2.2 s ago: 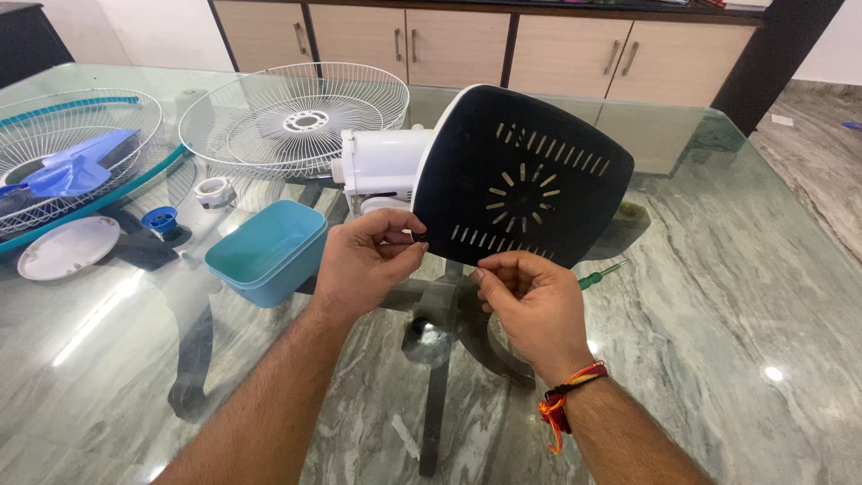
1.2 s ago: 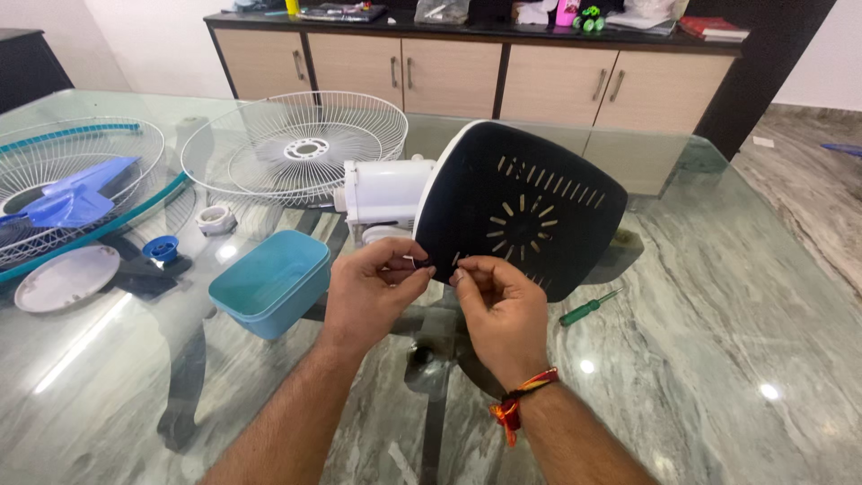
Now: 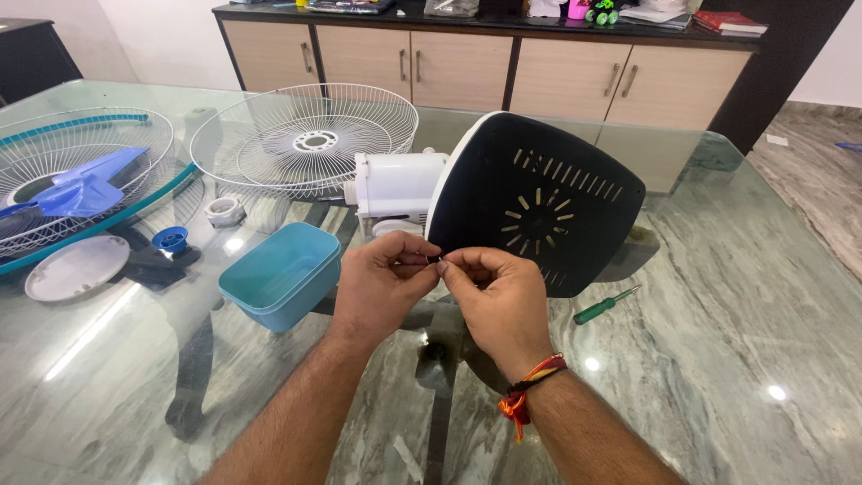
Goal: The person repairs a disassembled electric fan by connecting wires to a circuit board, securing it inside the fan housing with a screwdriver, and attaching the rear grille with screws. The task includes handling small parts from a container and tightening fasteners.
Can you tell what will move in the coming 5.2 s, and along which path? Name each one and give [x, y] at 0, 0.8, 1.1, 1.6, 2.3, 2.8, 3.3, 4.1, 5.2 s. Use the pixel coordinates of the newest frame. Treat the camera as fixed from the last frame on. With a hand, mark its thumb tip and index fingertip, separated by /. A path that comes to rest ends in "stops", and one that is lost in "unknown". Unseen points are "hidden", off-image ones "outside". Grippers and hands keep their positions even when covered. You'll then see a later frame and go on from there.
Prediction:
green screwdriver: [603, 304] [603, 304] [603, 304] [587, 306] [490, 294] [468, 302] [469, 301] [467, 299] [478, 288]
right hand: [443, 267]/[442, 265] [455, 262]/[458, 262] [454, 259]/[460, 258] [556, 312]/[579, 305] [485, 290]/[483, 280] [469, 293]/[468, 287] [466, 296]/[470, 291] [455, 304]/[457, 287] [472, 283]/[478, 284]

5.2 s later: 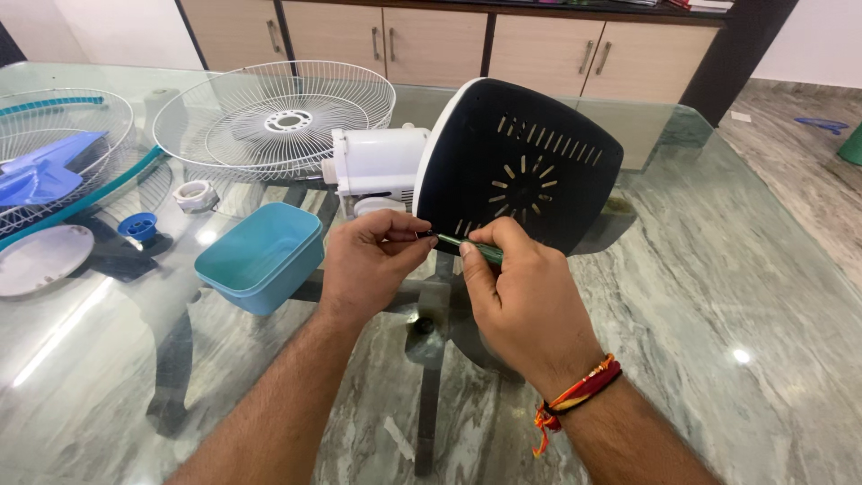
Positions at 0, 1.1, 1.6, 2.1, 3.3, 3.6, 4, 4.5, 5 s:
right hand: [464, 249]/[470, 251] [460, 258]/[479, 272] [461, 251]/[481, 275] [463, 274]/[471, 261] [475, 264]/[487, 266] [470, 258]/[493, 301] [466, 264]/[482, 271] [471, 254]/[480, 266] [461, 267]/[478, 276]

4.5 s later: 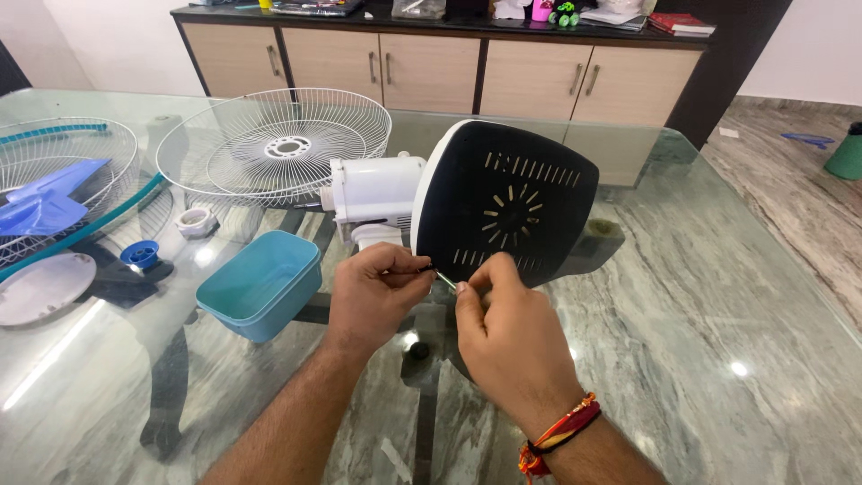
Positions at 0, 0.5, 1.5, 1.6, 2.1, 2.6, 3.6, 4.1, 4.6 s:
green screwdriver: [454, 286] [465, 300] [438, 289] [439, 289] [446, 303] [432, 289] stops
white fan body with black vented base: [486, 201] [486, 201] [477, 214] [476, 213] [473, 213] [466, 212] stops
left hand: [431, 276]/[423, 273] [434, 279]/[426, 277] [420, 281]/[425, 241] [419, 280]/[423, 242] [418, 278]/[418, 243] [411, 276]/[412, 241] stops
right hand: [463, 290]/[473, 301] [455, 303]/[471, 311] [440, 294]/[458, 304] [436, 297]/[459, 306] [455, 295]/[441, 310] [435, 299]/[454, 301] [435, 293]/[442, 307] [441, 289]/[430, 304] [432, 292]/[432, 297]

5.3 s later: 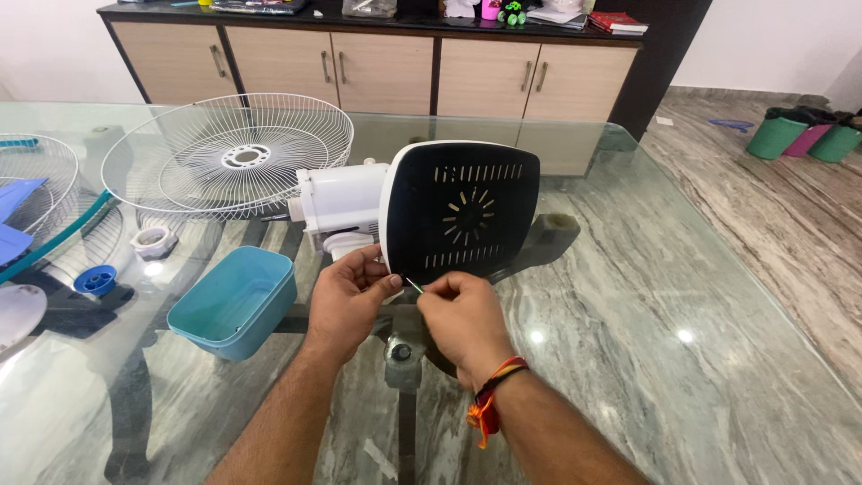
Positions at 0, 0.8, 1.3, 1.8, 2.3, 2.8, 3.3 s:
green screwdriver: [418, 288] [432, 298] [434, 296] [420, 283] [439, 287] [503, 292] [498, 302]
left hand: [398, 278]/[394, 248] [401, 276]/[395, 246] [399, 279]/[396, 247] [402, 279]/[398, 249] [409, 278]/[394, 245] [397, 275]/[392, 234] [276, 278]/[230, 253]
right hand: [422, 297]/[420, 299] [432, 287]/[428, 292] [424, 300]/[426, 294] [425, 290]/[424, 291] [450, 298]/[449, 294] [500, 298]/[498, 292] [491, 305]/[490, 297]

